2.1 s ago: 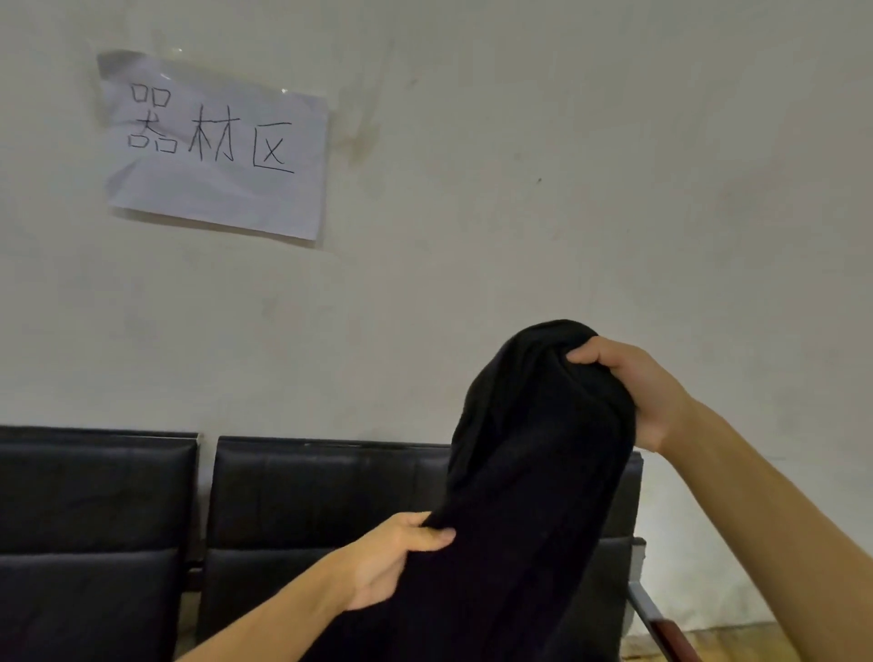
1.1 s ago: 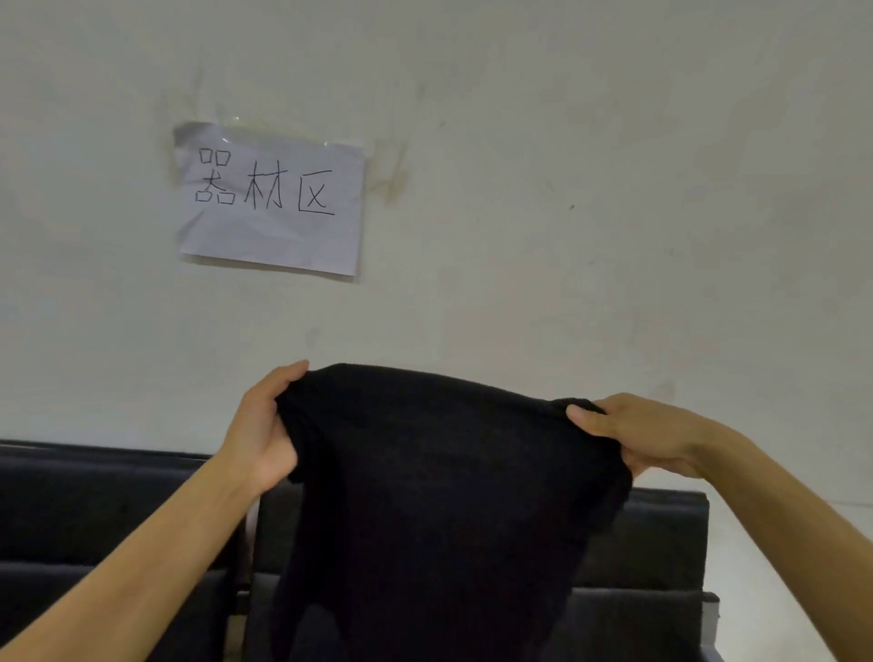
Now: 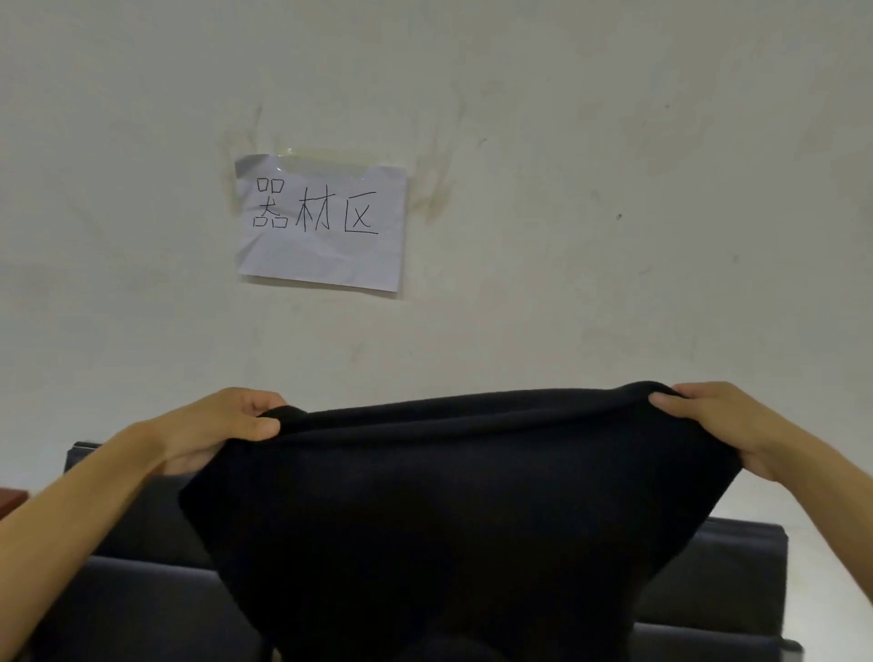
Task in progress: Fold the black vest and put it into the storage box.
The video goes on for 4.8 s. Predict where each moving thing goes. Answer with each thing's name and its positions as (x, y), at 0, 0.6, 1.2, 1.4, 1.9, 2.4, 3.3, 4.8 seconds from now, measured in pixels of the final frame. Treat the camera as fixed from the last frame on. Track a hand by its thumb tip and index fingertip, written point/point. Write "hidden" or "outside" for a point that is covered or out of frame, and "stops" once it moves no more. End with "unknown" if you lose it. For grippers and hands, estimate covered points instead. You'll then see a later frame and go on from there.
black vest: (457, 525) (487, 530) (450, 502) (452, 505) (471, 594) outside outside outside
left hand: (288, 450)/(294, 438) (291, 418)/(273, 424) (256, 353)/(256, 325) (262, 363)/(259, 334) (272, 419)/(283, 385) (265, 501)/(261, 499) outside outside
right hand: (647, 400)/(639, 415) (687, 406)/(672, 419) (681, 402)/(676, 386) (703, 395)/(685, 381) (726, 441)/(701, 440) (824, 573)/(802, 553) outside outside

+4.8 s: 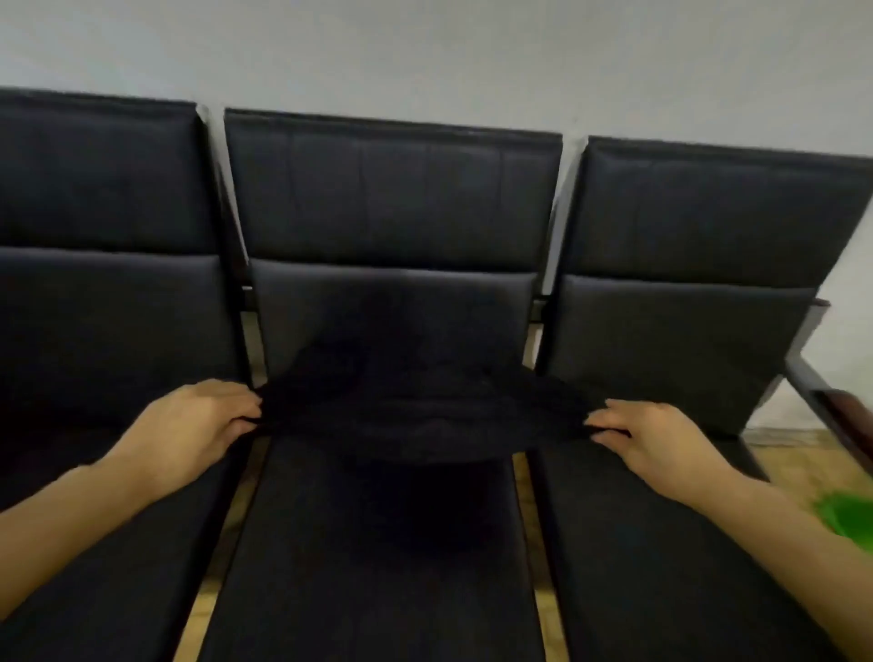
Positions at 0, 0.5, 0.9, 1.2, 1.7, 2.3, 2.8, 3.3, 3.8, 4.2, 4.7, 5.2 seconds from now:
black vest: (416, 416) (404, 626) (407, 612) (398, 581) (367, 568) (369, 536) (364, 552) (366, 632) (362, 649) outside outside outside
left hand: (236, 436)/(255, 420) outside (384, 650)/(367, 584) (375, 630)/(351, 571) (302, 572)/(296, 537) (299, 485)/(307, 473) (286, 505)/(287, 492) (225, 613)/(246, 598) outside/(210, 652) outside outside outside
right hand: (595, 426)/(576, 409) outside (472, 657)/(465, 583) (443, 617)/(458, 533) (418, 552)/(419, 501) (456, 480)/(453, 473) (469, 501)/(462, 496) (506, 565)/(484, 557) (531, 601)/(503, 590) (536, 627)/(507, 617) (547, 649)/(515, 640) outside

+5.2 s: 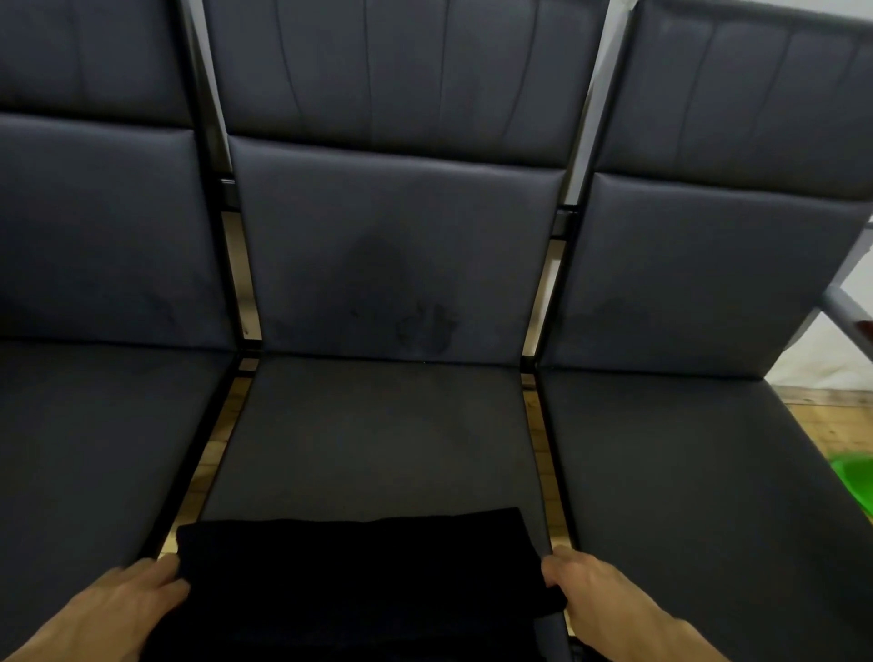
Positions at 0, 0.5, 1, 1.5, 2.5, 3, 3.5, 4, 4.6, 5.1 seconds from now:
black vest: (357, 587) (357, 545) (350, 585) (341, 575) (366, 497) (355, 500) hidden hidden hidden hidden
left hand: outside/(158, 653) (148, 556)/(182, 520) outside/(170, 661) (326, 592)/(307, 556) (340, 533)/(311, 536) (312, 510)/(312, 504) unknown
right hand: (572, 580)/(538, 578) (560, 499)/(531, 502) outside (421, 543)/(403, 514) (403, 525)/(421, 527) (398, 511)/(412, 505) unknown

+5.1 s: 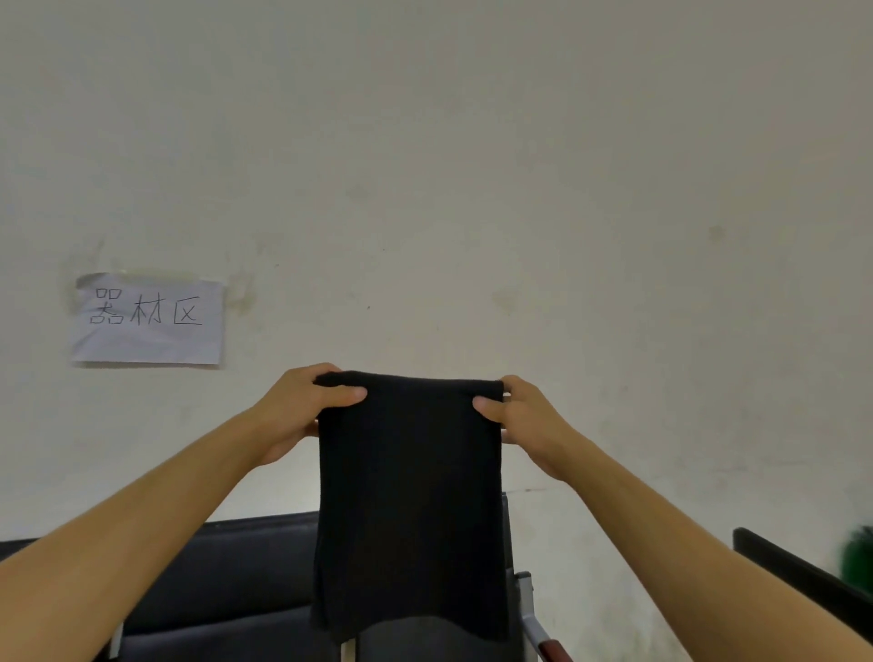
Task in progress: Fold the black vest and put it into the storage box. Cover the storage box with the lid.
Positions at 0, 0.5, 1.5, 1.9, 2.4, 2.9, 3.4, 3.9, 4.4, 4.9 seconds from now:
black vest: (412, 502) (411, 450) (592, 493) (862, 610) outside outside outside outside outside outside
left hand: (365, 393)/(364, 392) (401, 358)/(401, 353) (545, 418)/(565, 418) (808, 505)/(826, 501) outside outside outside outside outside outside
right hand: (473, 397)/(476, 391) (457, 433)/(456, 416) (639, 414)/(632, 419) outside outside outside unknown

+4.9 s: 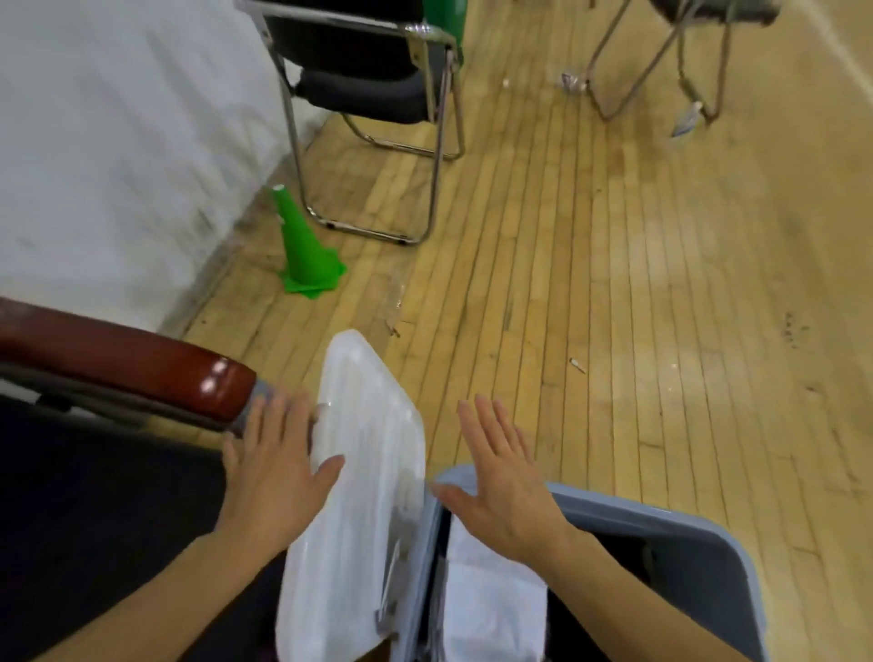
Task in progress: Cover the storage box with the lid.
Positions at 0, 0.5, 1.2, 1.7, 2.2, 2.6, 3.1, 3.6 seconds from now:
white plastic storage box lid: (355, 505) (388, 524) (574, 606) (550, 645) (539, 640) (544, 641) (545, 648) (544, 648)
left hand: (345, 454)/(309, 398) (353, 467)/(390, 501) (599, 597)/(604, 621) (448, 624)/(424, 610) (416, 578)/(398, 572) (429, 583)/(398, 576) (427, 589)/(393, 577) (458, 584)/(393, 557)
right hand: (434, 475)/(473, 393) (370, 479)/(386, 474) (755, 656)/(773, 646) outside outside outside/(748, 646) outside outside

